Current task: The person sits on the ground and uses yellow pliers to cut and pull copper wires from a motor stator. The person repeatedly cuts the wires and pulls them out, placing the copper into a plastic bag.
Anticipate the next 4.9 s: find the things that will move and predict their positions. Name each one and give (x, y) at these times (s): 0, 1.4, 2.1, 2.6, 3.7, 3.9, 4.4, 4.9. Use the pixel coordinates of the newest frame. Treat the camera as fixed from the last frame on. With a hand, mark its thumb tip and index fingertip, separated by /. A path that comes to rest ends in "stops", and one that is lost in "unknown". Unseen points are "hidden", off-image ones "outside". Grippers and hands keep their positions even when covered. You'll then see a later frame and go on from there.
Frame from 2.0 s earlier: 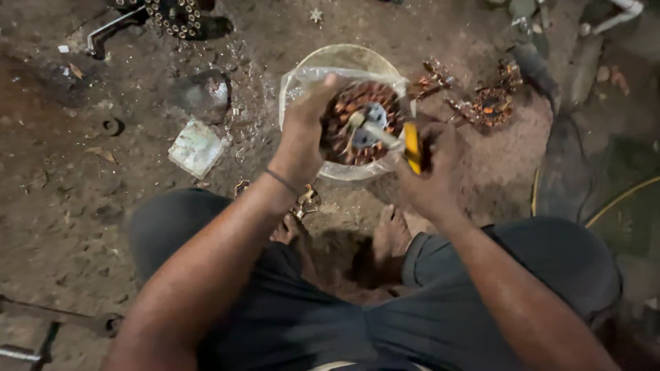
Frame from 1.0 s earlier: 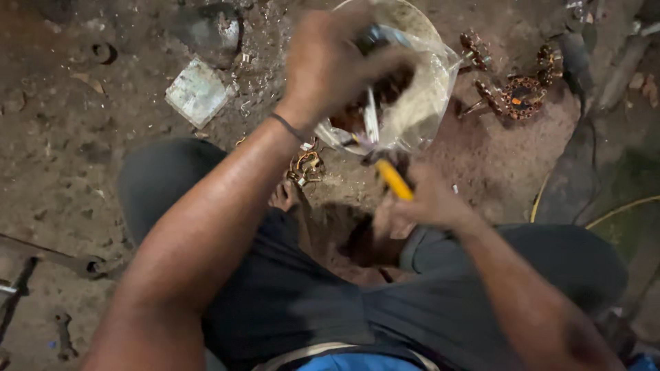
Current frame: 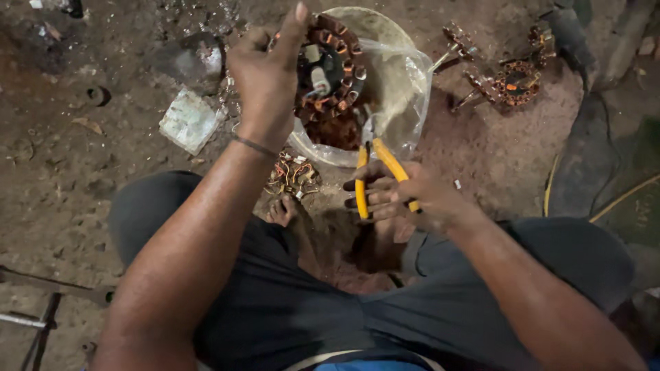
copper-wound motor stator with shaft: (322, 68) (366, 82) (335, 89) (346, 89) (328, 77) (322, 83) (328, 90) (331, 80)
yellow-handled pliers: (375, 160) (397, 127) (407, 117) (417, 127) (378, 164) (368, 179) (368, 171) (346, 206)
left hand: (299, 13)/(300, 38) (391, 76)/(347, 67) (332, 41)/(309, 69) (359, 60)/(347, 55) (314, 32)/(304, 37) (326, 32)/(316, 23) (355, 47)/(320, 47) (309, 15)/(329, 26)
right hand: (388, 196)/(361, 176) (410, 161)/(421, 130) (418, 147)/(438, 122) (420, 154)/(432, 128) (378, 197)/(379, 193) (366, 210)/(368, 202) (363, 186)/(367, 181) (346, 264)/(335, 240)

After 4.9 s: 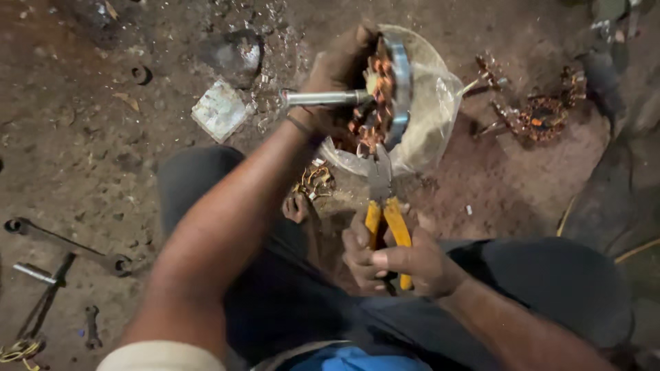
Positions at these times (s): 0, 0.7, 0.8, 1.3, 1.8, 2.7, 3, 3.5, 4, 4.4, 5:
copper-wound motor stator with shaft: (382, 95) (388, 118) (384, 126) (394, 96) (356, 84) (359, 96) (367, 102) (404, 111) (399, 113) (357, 105) (369, 109)
yellow-handled pliers: (385, 209) (415, 208) (409, 216) (414, 169) (439, 143) (418, 157) (425, 150) (420, 154) (417, 157) (429, 141) (427, 149)
left hand: (371, 37)/(385, 48) (401, 77)/(399, 77) (410, 94)/(402, 88) (403, 64)/(385, 66) (345, 42)/(340, 63) (361, 56)/(353, 60) (377, 67)/(352, 83) (428, 104)/(411, 84) (421, 102)/(398, 92) (348, 67)/(348, 81) (374, 66)/(344, 89)
right hand: (380, 263)/(370, 241) (421, 242)/(397, 226) (418, 243)/(395, 232) (401, 185)/(415, 170) (430, 169)/(452, 155) (421, 195)/(408, 174) (433, 185)/(434, 150) (428, 186)/(438, 160) (429, 191)/(442, 164) (432, 165)/(454, 145) (434, 178)/(444, 153)

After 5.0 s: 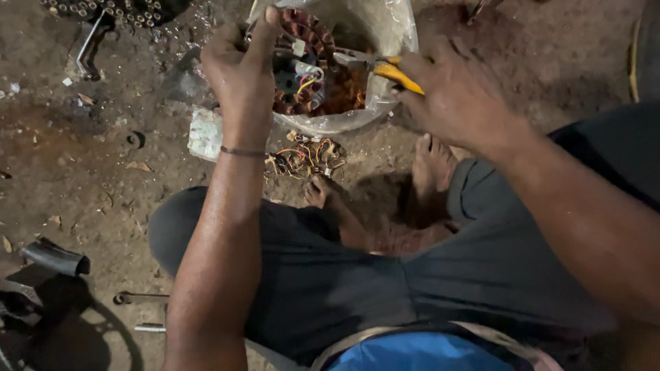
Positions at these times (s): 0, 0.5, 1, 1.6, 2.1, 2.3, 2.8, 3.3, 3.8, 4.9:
copper-wound motor stator with shaft: (293, 60) (274, 50) (296, 29) (289, 43) (296, 30) (298, 37) (298, 41) (288, 46) (320, 64) (298, 61)
yellow-handled pliers: (384, 68) (373, 98) (391, 92) (365, 140) (354, 156) (367, 152) (382, 147) (381, 143) (372, 145) (377, 116)
left hand: (268, 8)/(254, 51) outside/(252, 6) outside (279, 4)/outside outside outside/(259, 9) outside/(268, 3) outside/(261, 16) (304, 23)/(300, 6) (233, 10)/(265, 25)
right hand: (406, 98)/(405, 63) (381, 123)/(399, 114) (385, 110)/(400, 104) (360, 174)/(365, 163) (361, 197)/(332, 170) (383, 189)/(348, 162) (399, 173)/(398, 172) (402, 171)/(380, 164) (370, 171)/(367, 166) (382, 133)/(368, 125)

